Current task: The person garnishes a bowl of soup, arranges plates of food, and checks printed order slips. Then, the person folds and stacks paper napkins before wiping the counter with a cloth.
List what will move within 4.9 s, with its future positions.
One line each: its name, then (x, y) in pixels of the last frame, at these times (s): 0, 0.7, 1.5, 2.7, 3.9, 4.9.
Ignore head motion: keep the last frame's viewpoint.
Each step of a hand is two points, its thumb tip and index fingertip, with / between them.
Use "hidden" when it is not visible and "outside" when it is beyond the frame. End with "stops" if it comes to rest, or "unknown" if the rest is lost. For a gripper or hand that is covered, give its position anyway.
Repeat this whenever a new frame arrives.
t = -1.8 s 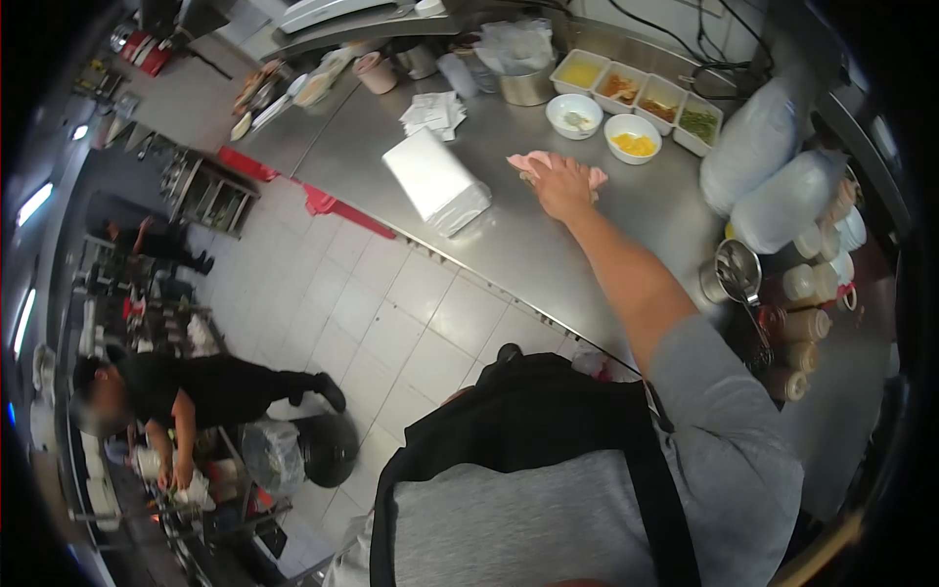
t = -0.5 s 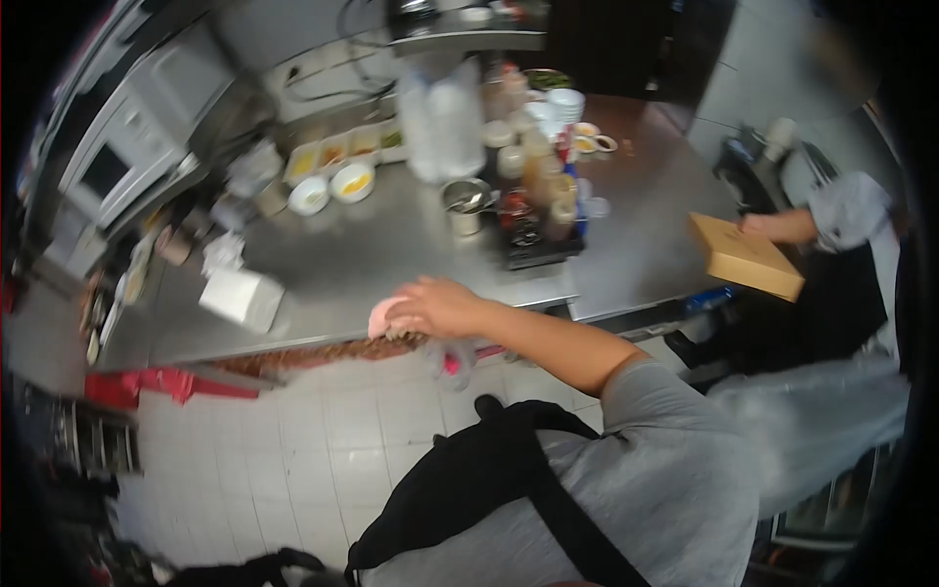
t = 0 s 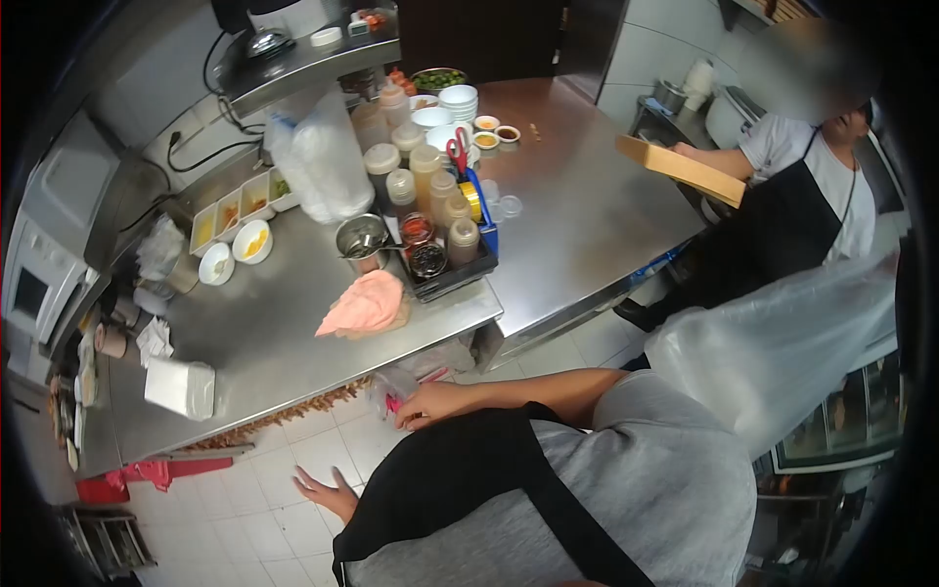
left hand: (332, 471)/(297, 468) (255, 353)/(237, 339) (265, 371)/(248, 351) (363, 491)/(362, 487) outside unknown
right hand: (411, 427)/(399, 424) (402, 424)/(405, 407) (311, 496)/(295, 481) (376, 368)/(366, 351) (370, 362)/(361, 345) (369, 360)/(361, 346)

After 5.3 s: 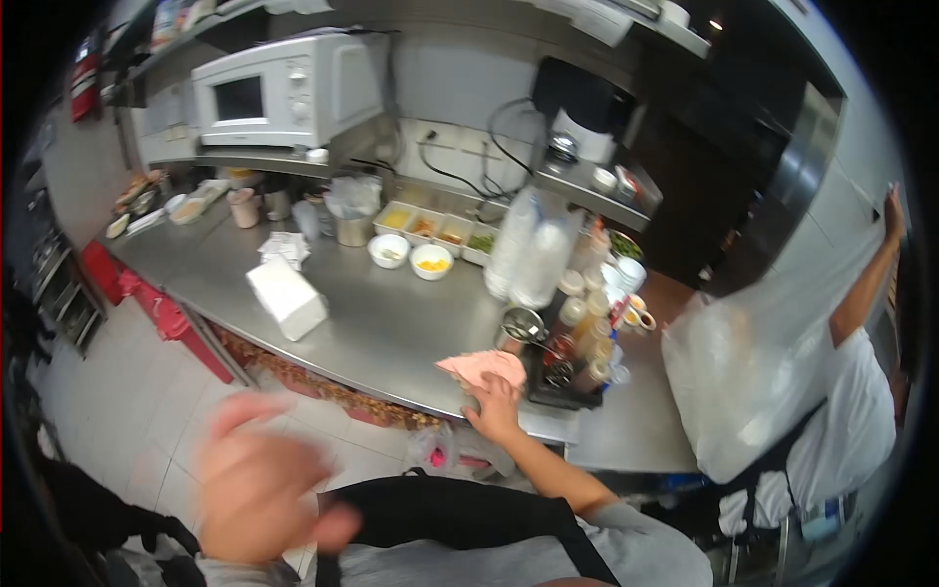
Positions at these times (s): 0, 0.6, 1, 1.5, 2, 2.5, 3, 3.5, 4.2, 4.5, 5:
left hand: (360, 518)/(321, 495) (460, 436)/(466, 390) (578, 487)/(605, 457) (555, 397)/(584, 385) (477, 448)/(527, 439) (604, 477)/(619, 470) (565, 504)/(604, 490) outside outside outside outside
right hand: (465, 410)/(470, 391) (398, 400)/(390, 395) (334, 442)/(327, 425) (339, 484)/(319, 487) (417, 458)/(381, 466) (358, 458)/(323, 454) (436, 442)/(386, 465) (365, 463)/(347, 458) (329, 452)/(339, 462) (313, 454)/(328, 461) (334, 466)/(323, 454)

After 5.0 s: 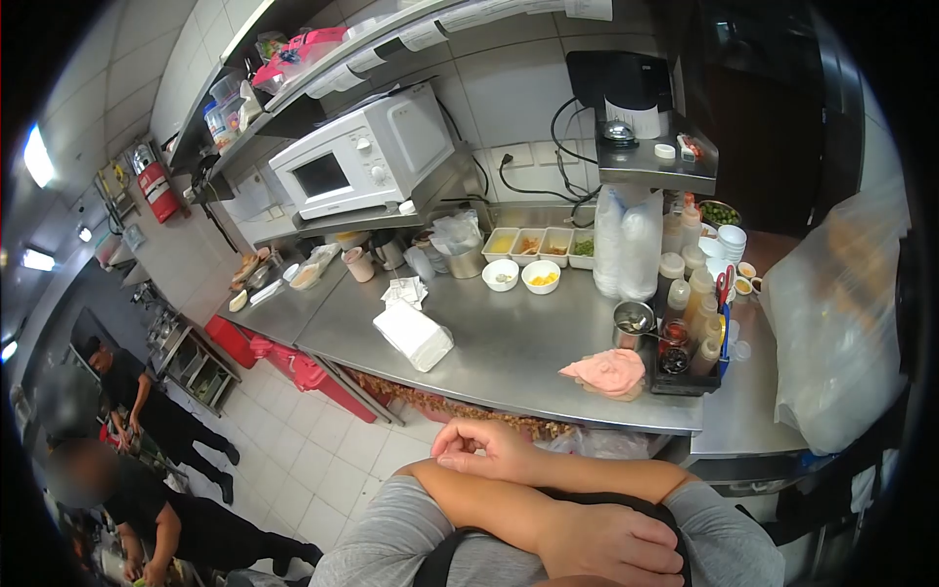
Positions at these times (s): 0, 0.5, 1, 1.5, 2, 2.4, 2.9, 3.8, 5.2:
left hand: outside/(664, 585) outside outside outside outside/(656, 579) outside/(651, 581) outside outside outside
right hand: (444, 460)/(436, 451) (453, 457)/(445, 455) (446, 458)/(439, 445) (446, 456)/(441, 446) (441, 456)/(434, 449) (438, 458)/(432, 451) (451, 454)/(446, 452) (480, 437)/(471, 420) (469, 448)/(457, 432)

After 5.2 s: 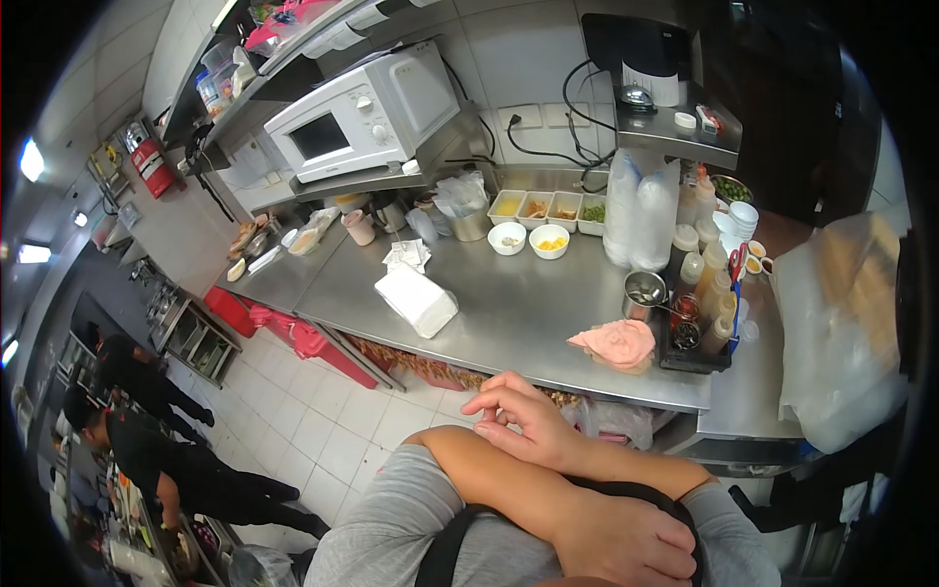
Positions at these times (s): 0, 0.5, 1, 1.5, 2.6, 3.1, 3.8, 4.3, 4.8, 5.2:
left hand: outside outside outside outside outside outside outside (718, 574)/(715, 561) (595, 533)/(611, 515) (320, 461)/(311, 443)
right hand: (481, 429)/(469, 411) (476, 436)/(467, 417) (475, 436)/(465, 418) (481, 426)/(470, 412) (486, 425)/(472, 412) (485, 422)/(476, 408) (583, 388)/(525, 409) (579, 342)/(546, 370) (427, 354)/(420, 326) (373, 427)/(361, 415)

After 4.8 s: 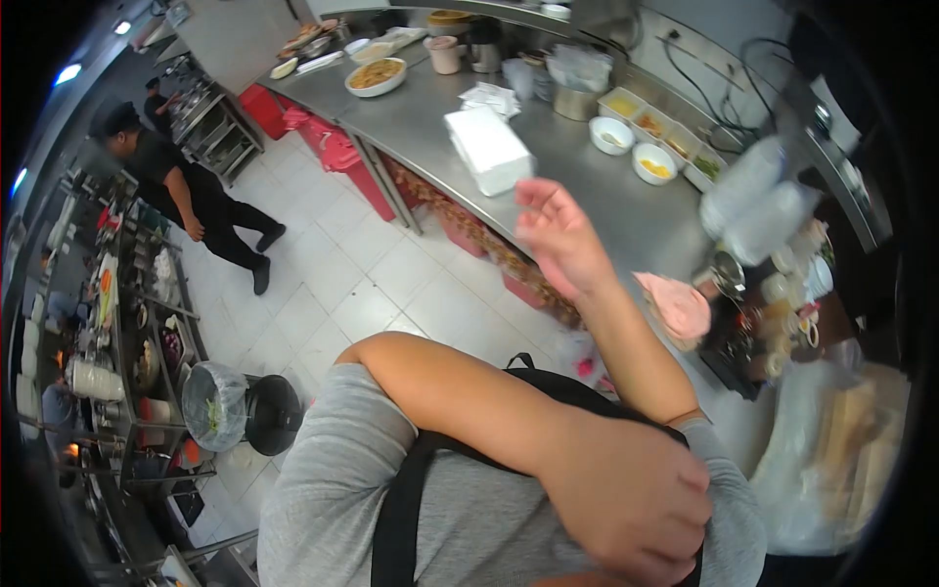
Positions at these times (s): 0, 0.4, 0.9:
left hand: (663, 571)/(685, 557) (313, 301)/(310, 276) (302, 307)/(301, 294)
right hand: (521, 227)/(522, 187) (390, 277)/(380, 258) (377, 106)/(375, 108)

